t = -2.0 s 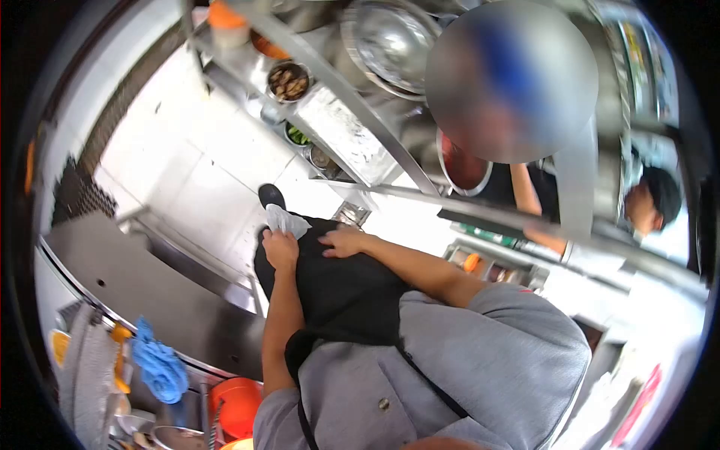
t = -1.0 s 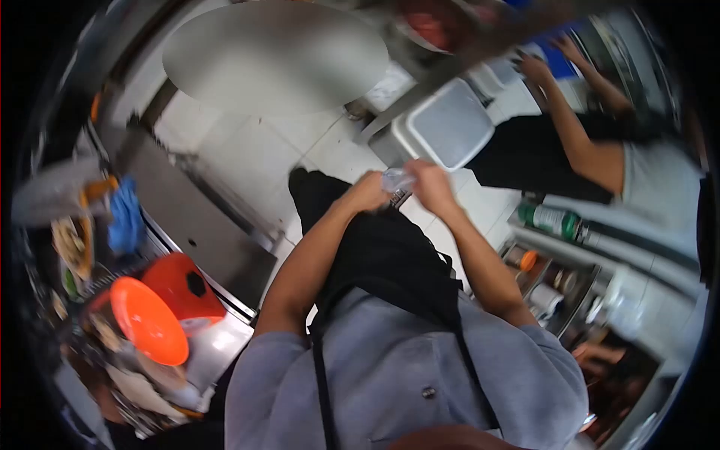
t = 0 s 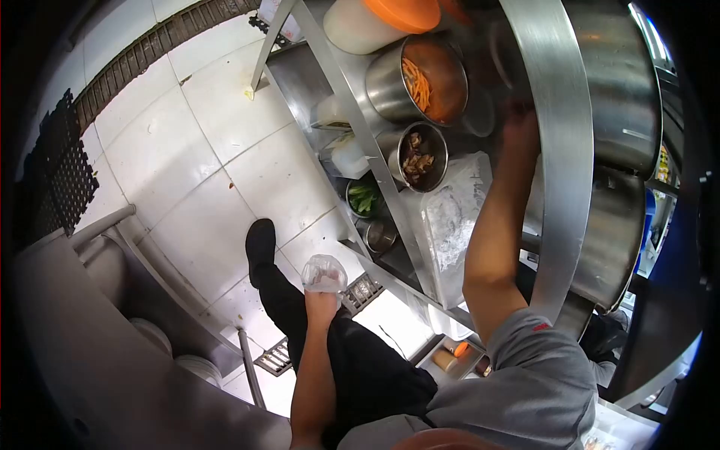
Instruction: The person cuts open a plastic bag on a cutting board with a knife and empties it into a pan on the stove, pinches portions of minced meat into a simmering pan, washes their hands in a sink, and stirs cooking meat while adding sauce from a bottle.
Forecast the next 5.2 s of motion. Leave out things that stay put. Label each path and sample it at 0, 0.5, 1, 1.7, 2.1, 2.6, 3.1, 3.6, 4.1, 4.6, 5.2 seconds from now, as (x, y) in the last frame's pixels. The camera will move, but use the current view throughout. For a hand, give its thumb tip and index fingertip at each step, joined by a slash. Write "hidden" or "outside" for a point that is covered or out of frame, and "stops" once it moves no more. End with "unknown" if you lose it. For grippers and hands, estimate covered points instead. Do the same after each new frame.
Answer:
clear plastic bag: (324, 276) (313, 274) (301, 265) (466, 324) (558, 347) (631, 221) (615, 255) (595, 212) (606, 233) (615, 253) (613, 231)
clear plastic tub of bay leaves: hidden hidden hidden (411, 433) outside (506, 429) (495, 424) (478, 390) (490, 396) (491, 418) (479, 412)
round clear plastic lid: hidden hidden hidden (418, 429) outside outside (547, 378) (558, 333) (576, 326) (577, 346) (579, 327)
left hand: (333, 275)/(331, 276) (321, 282)/(322, 279) (313, 278)/(315, 267) (474, 349)/(463, 337) (535, 393)/(505, 384) (591, 309)/(560, 338) (596, 329)/(565, 326) (577, 311)/(552, 296) (582, 327)/(566, 301) (592, 344)/(568, 318) (591, 332)/(566, 303)
right hand: (533, 92)/(531, 92) (496, 48)/(494, 46) (493, 114)/(495, 113) (447, 398)/(447, 388) (496, 439)/(537, 403) (600, 449)/(613, 436) (601, 398)/(622, 390) (504, 397)/(494, 387) (529, 397)/(532, 378) (506, 386)/(504, 371) (530, 395)/(546, 373)

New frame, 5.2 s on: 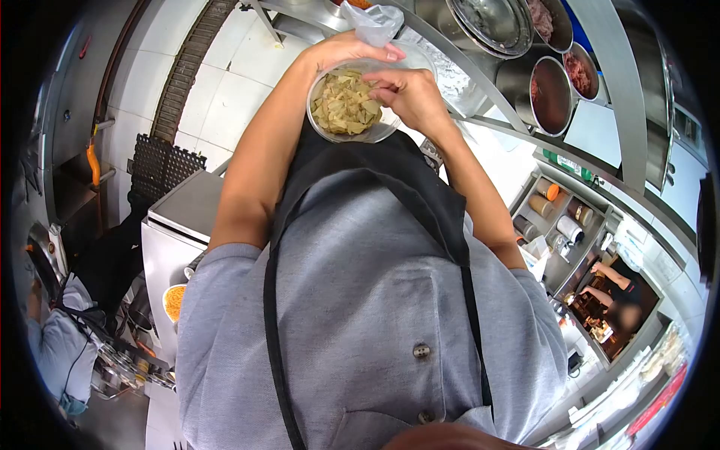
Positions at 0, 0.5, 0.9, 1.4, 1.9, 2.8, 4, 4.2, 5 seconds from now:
clear plastic bag: (375, 22) (367, 18) (368, 16) (364, 20) (364, 23) (342, 105) (363, 177) (429, 147) (630, 84)
clear plastic tub of bay leaves: (351, 102) (348, 97) (343, 94) (342, 98) (357, 103) (397, 144) hidden hidden hidden
round clear plastic lid: (414, 63) (407, 56) (407, 65) (407, 67) (414, 74) (400, 135) hidden hidden hidden
pinch of bay leaves: hidden (379, 106) (353, 104) (358, 103) hidden hidden hidden hidden hidden
left hand: (396, 60)/(402, 57) (387, 52)/(396, 52) (388, 52)/(397, 52) (388, 55)/(394, 56) (394, 56)/(400, 58) (373, 129)/(371, 116) (379, 178)/(376, 184) (407, 188)/(407, 193) (630, 85)/(632, 85)
right hand: (376, 94)/(367, 80) (374, 86)/(366, 76) (338, 77)/(336, 89) (343, 86)/(340, 87) (437, 74)/(437, 72) (421, 116)/(423, 117) (476, 187)/(478, 196) (518, 197)/(518, 206) (560, 195)/(561, 195)

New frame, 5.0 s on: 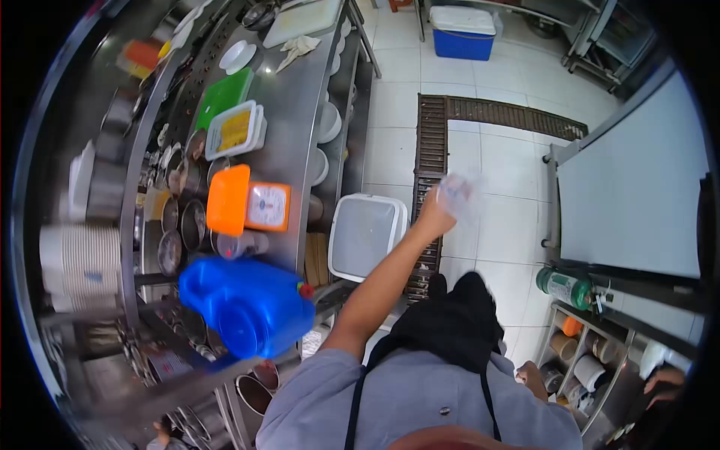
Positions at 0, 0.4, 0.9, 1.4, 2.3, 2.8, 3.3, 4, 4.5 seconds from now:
clear plastic bag: (459, 196) (389, 105) outside outside outside outside outside outside outside
left hand: (463, 195)/(469, 185) (410, 105)/(407, 109) outside outside outside outside outside outside outside
right hand: (514, 378)/(518, 376) (518, 200)/(522, 204) outside/(446, 5) outside outside (190, 24)/(188, 25) (201, 20)/(199, 23) outside outside

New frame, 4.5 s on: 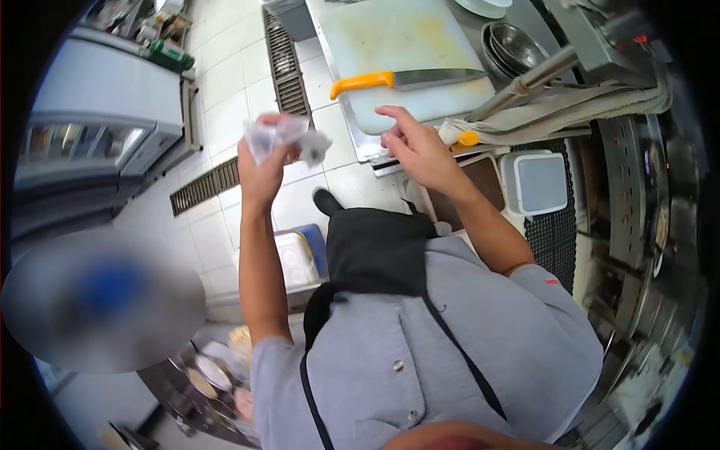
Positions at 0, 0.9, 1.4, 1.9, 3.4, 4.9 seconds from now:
clear plastic bag: (283, 141) (335, 41) (336, 36) (338, 38) (329, 29) (342, 42)
knife with yellow handle: (399, 79) (370, 72) (343, 53) (337, 57) (327, 44) (336, 50)
left hand: (294, 135)/(290, 122) (322, 47)/(325, 44) (323, 36)/(328, 36) (327, 34)/(330, 36) (323, 30)/(325, 31) (330, 38)/(335, 36)
right hand: (387, 139)/(380, 117) (320, 95)/(334, 98) (285, 68)/(292, 77) (289, 82)/(297, 90) (282, 80)/(290, 88) (293, 92)/(301, 100)

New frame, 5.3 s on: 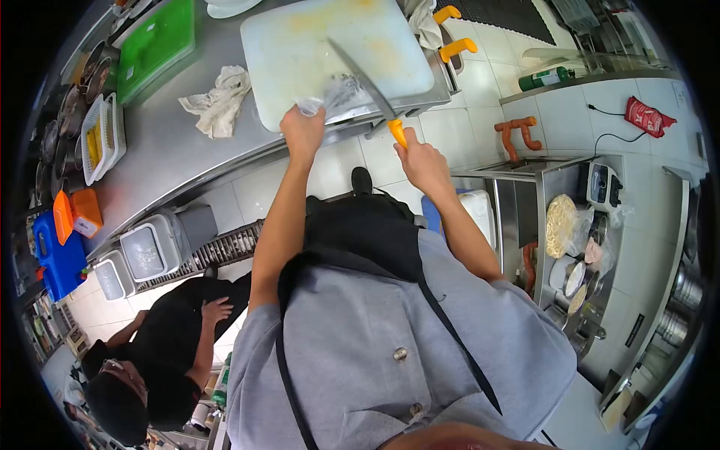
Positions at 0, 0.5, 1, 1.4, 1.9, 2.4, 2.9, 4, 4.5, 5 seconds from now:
clear plastic bag: (332, 96) (334, 96) (462, 87) (548, 30) outside outside hidden hidden hidden hidden
knife with yellow handle: (373, 89) (368, 98) (361, 50) (371, 69) stops
left hand: (319, 105)/(309, 106) (320, 106)/(314, 107) (463, 87)/(458, 70) (563, 28)/(554, 18) outside outside unknown

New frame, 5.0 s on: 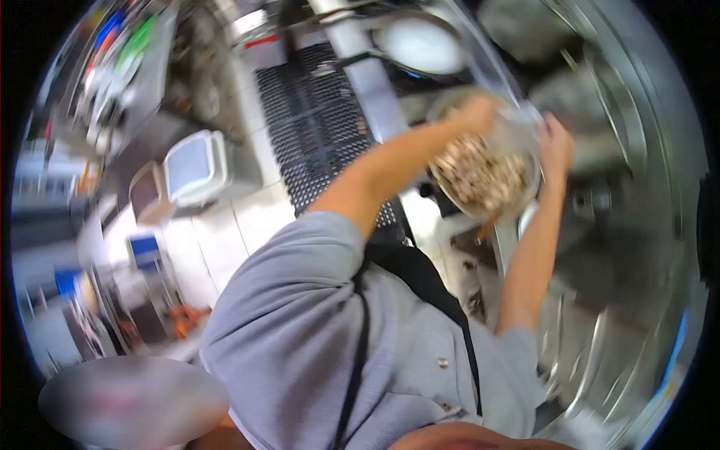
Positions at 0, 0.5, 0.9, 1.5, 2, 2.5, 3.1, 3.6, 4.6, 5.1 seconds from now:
clear plastic bag: (514, 129) (329, 120) (187, 168) hidden hidden hidden hidden hidden hidden hidden
gray swing lid of white trash bin: (189, 166) (189, 166) (189, 166) (181, 161) (175, 159) stops
steel bowl of minced meat: hidden hidden hidden hidden hidden (140, 21) (140, 21) (131, 18) (149, 54) (126, 51)
left hand: (494, 126)/(497, 111) (317, 118)/(323, 116) (197, 165)/(195, 163) (215, 157)/(208, 157) (186, 59)/(185, 61) (165, 20)/(166, 22) (138, 24)/(139, 27) (129, 25)/(130, 26) (144, 65)/(146, 67) (120, 60)/(127, 44)
right hand: (541, 125)/(543, 117) (330, 139)/(320, 122) (284, 155)/(283, 146) (292, 28)/(296, 30) (297, 4)/(298, 4) (268, 5)/(272, 5) (239, 6)/(239, 8) outside (139, 40)/(137, 44) (132, 36)/(124, 40)

